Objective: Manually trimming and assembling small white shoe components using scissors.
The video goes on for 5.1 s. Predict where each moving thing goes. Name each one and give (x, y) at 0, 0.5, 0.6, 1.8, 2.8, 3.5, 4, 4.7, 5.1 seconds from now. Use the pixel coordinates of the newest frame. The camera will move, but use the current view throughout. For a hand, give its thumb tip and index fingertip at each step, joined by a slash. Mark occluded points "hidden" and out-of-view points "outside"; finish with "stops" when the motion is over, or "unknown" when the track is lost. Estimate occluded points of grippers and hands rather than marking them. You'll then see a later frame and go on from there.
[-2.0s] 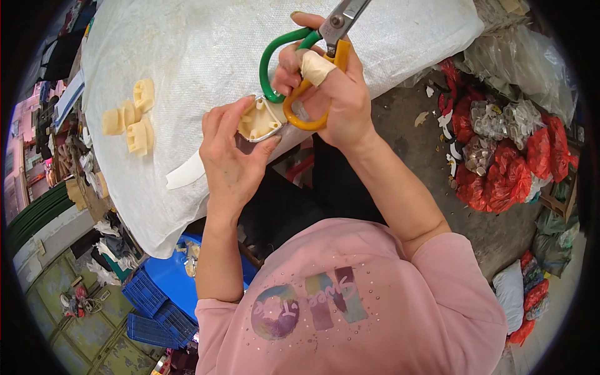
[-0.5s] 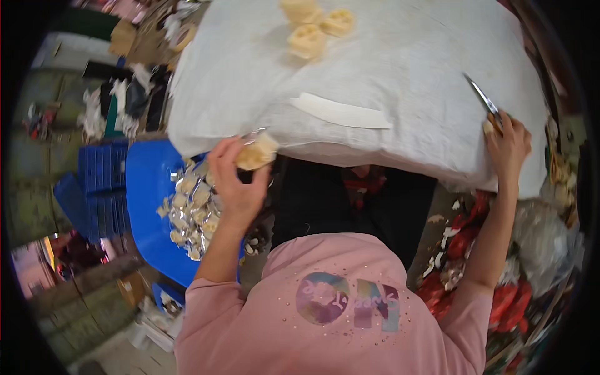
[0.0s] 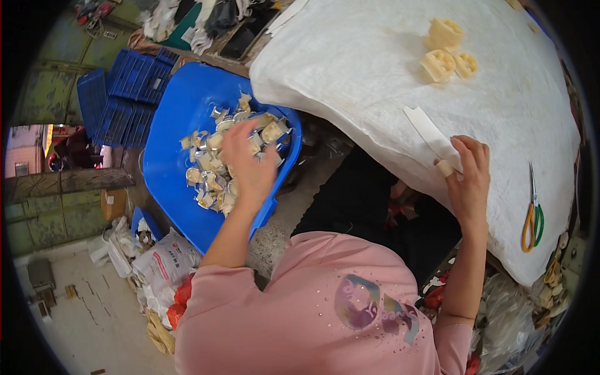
white and silver covering strip: (434, 138) (427, 128) (429, 130) (388, 81) (454, 87) (436, 132) (439, 176) (438, 189) (443, 189)
cream plastic shoe heel: (437, 64) (437, 64) (437, 64) (437, 64) (477, 130) (491, 193) (451, 215) (446, 215) (444, 209)
cream plastic shoe heel: (438, 75) (438, 75) (438, 75) (438, 75) (477, 141) (478, 120) stops
left hand: (271, 146)/(256, 121) (386, 163)/(395, 151) (392, 167)/(402, 157) (379, 78)/(402, 77) (454, 85)/(467, 89) (433, 130)/(448, 129) (430, 177)/(450, 178) (427, 192)/(446, 187) (424, 174)/(432, 171)
right hand: (446, 161)/(455, 143) (438, 160)/(440, 154) (439, 164)/(440, 160) (448, 97)/(454, 77) (477, 143)/(484, 121) (480, 203)/(500, 177) (450, 218)/(468, 216) (443, 217)/(467, 211) (438, 222)/(452, 210)

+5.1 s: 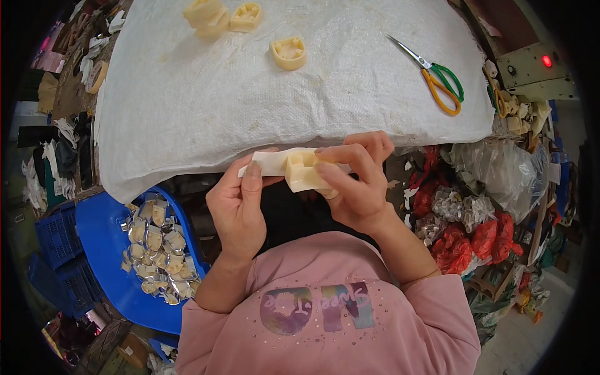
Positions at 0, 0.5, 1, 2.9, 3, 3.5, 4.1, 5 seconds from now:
white and silver covering strip: (276, 162) (300, 168) (305, 169) (313, 170) (310, 171) (325, 170) (342, 169) (335, 167)
cream plastic shoe heel: (306, 171) (312, 168) (319, 165) (328, 182) (324, 182) (292, 162) (329, 181) (322, 186)
left hand: (252, 163)/(267, 147) (284, 167)/(297, 156) (279, 170)/(293, 145) (330, 198)/(313, 186) (312, 192)/(313, 188) (285, 179)/(284, 181) (317, 202)/(317, 203) (314, 203)/(315, 204)
right hand: (318, 182)/(310, 167) (327, 185)/(313, 176) (327, 179)/(317, 170) (337, 193)/(324, 175) (330, 196)/(321, 181) (333, 201)/(334, 167) (369, 179)/(348, 168) (366, 161)/(349, 163)

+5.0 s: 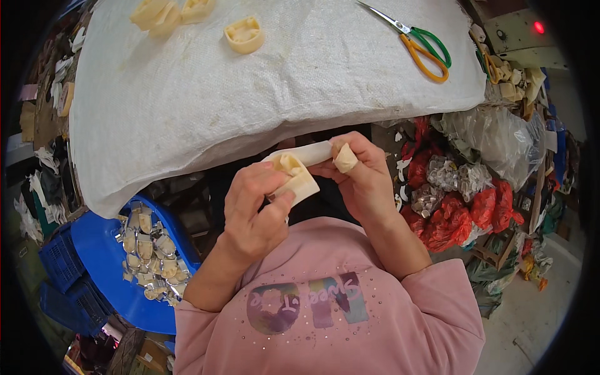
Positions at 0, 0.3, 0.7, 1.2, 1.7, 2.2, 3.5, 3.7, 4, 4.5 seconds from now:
white and silver covering strip: (307, 153) (304, 154) (301, 156) (293, 163) (285, 170) (293, 166) (280, 155) (283, 155) (287, 154) (290, 141)
cream plastic shoe heel: (292, 178) (293, 170) (288, 165) (303, 172) (307, 167) (313, 170) (298, 175) (294, 179) (296, 179) (298, 168)
left hand: (289, 196)/(287, 198) (293, 189)/(291, 188) (281, 175)/(279, 176) (306, 183)/(293, 188) (309, 168)/(298, 159) (318, 172)/(306, 158) (264, 148)/(296, 120) (283, 157)/(290, 124) (254, 155)/(294, 116) (270, 146)/(278, 114)
right hand: (342, 143)/(324, 146) (328, 166)/(311, 154) (320, 161)/(304, 151) (305, 170)/(286, 134) (318, 158)/(315, 145) (318, 154)/(326, 148) (301, 198)/(303, 138) (296, 201)/(292, 146) (306, 141)/(292, 134) (297, 166)/(281, 136)

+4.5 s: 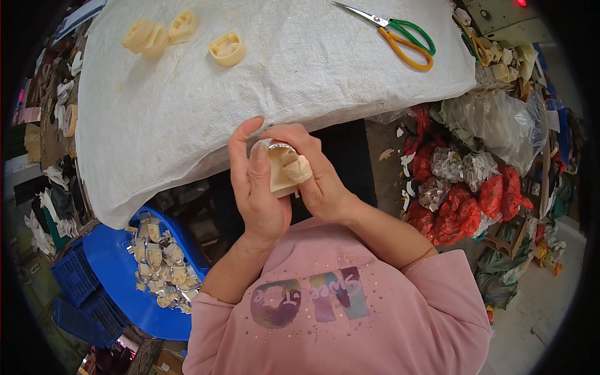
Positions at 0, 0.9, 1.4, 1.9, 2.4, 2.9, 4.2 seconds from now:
white and silver covering strip: (274, 144) (256, 155) (273, 136) (284, 138) (296, 122) (286, 121) (259, 146)
cream plastic shoe heel: (283, 169) (275, 155) (281, 160) (292, 162) (285, 151) (281, 151) (269, 128)
left hand: (254, 150)/(262, 121) (231, 153)/(250, 111) (288, 176)/(267, 133) (293, 172)/(275, 140) (297, 157)/(275, 129) (292, 160)/(275, 132) (294, 153)/(256, 105)
right hand: (282, 167)/(265, 141) (287, 158)/(283, 110) (298, 125)/(289, 127) (304, 129)/(290, 135) (311, 127)/(284, 120) (301, 139)/(284, 114) (402, 53)/(402, 30)

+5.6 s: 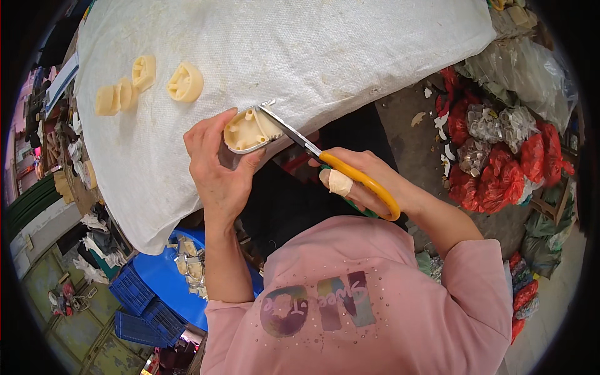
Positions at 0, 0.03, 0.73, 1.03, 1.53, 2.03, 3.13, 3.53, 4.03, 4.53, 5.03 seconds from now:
scissors with green and yellow handles: (323, 157) (324, 158) (426, 90) (385, 33) (294, 45) (326, 80) outside outside stops
cream plastic shoe heel: (251, 129) (252, 129) (250, 127) (251, 128) (248, 128) (244, 126) (170, 225) hidden hidden hidden hidden
left hand: (255, 153)/(233, 112) (255, 153)/(233, 112) (256, 150)/(233, 113) (256, 150)/(234, 110) (256, 149)/(233, 111) (253, 147)/(231, 108) (181, 229)/(157, 229) (192, 292)/(185, 303) (205, 165)/(189, 146) (203, 152)/(195, 136) (214, 155)/(199, 141)
right hand: (330, 187)/(312, 165) (330, 188)/(312, 165) (407, 126)/(370, 41) (346, 57)/outside (290, 49)/(267, 44) (308, 103)/(290, 57) (382, 11)/outside outside unknown

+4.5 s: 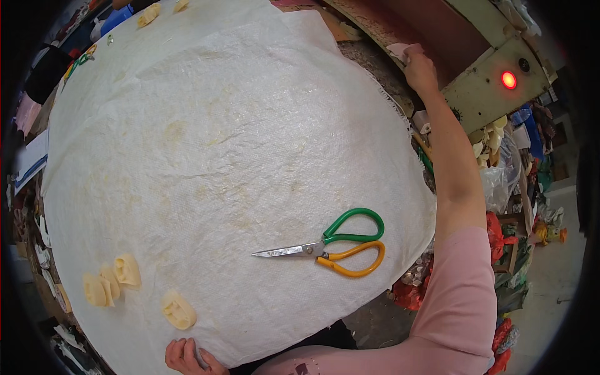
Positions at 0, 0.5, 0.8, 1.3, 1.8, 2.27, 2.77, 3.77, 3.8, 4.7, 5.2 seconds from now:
cream plastic shoe heel: (178, 310) (178, 310) (178, 310) (178, 310) (178, 310) (178, 310) (178, 310) (178, 310) (178, 310) (178, 310) (230, 258)
stack of white covering strips: (401, 52) (395, 39) (192, 361) (207, 346) (204, 341) (208, 346) (186, 354) (187, 351) (187, 351) (215, 370) (215, 370)
left hand: (198, 350)/(191, 341) (205, 349)/(192, 340) (184, 368)/(179, 345) (188, 354)/(175, 345) (182, 352)/(167, 344) (194, 354)/(180, 349) (199, 361)/(184, 359) (198, 364)/(184, 362) (198, 365)/(185, 363) (180, 374)/(188, 352) outside/(179, 351)
right hand: (411, 65)/(405, 49) (423, 59)/(423, 40) (276, 337)/(251, 340) (374, 183)/(374, 163) (521, 66)/(518, 60) (366, 192)/(358, 176) (210, 352)/(204, 348) (209, 350)/(207, 348) (210, 351)/(207, 350) (198, 350)/(175, 342) (238, 281)/(227, 244)

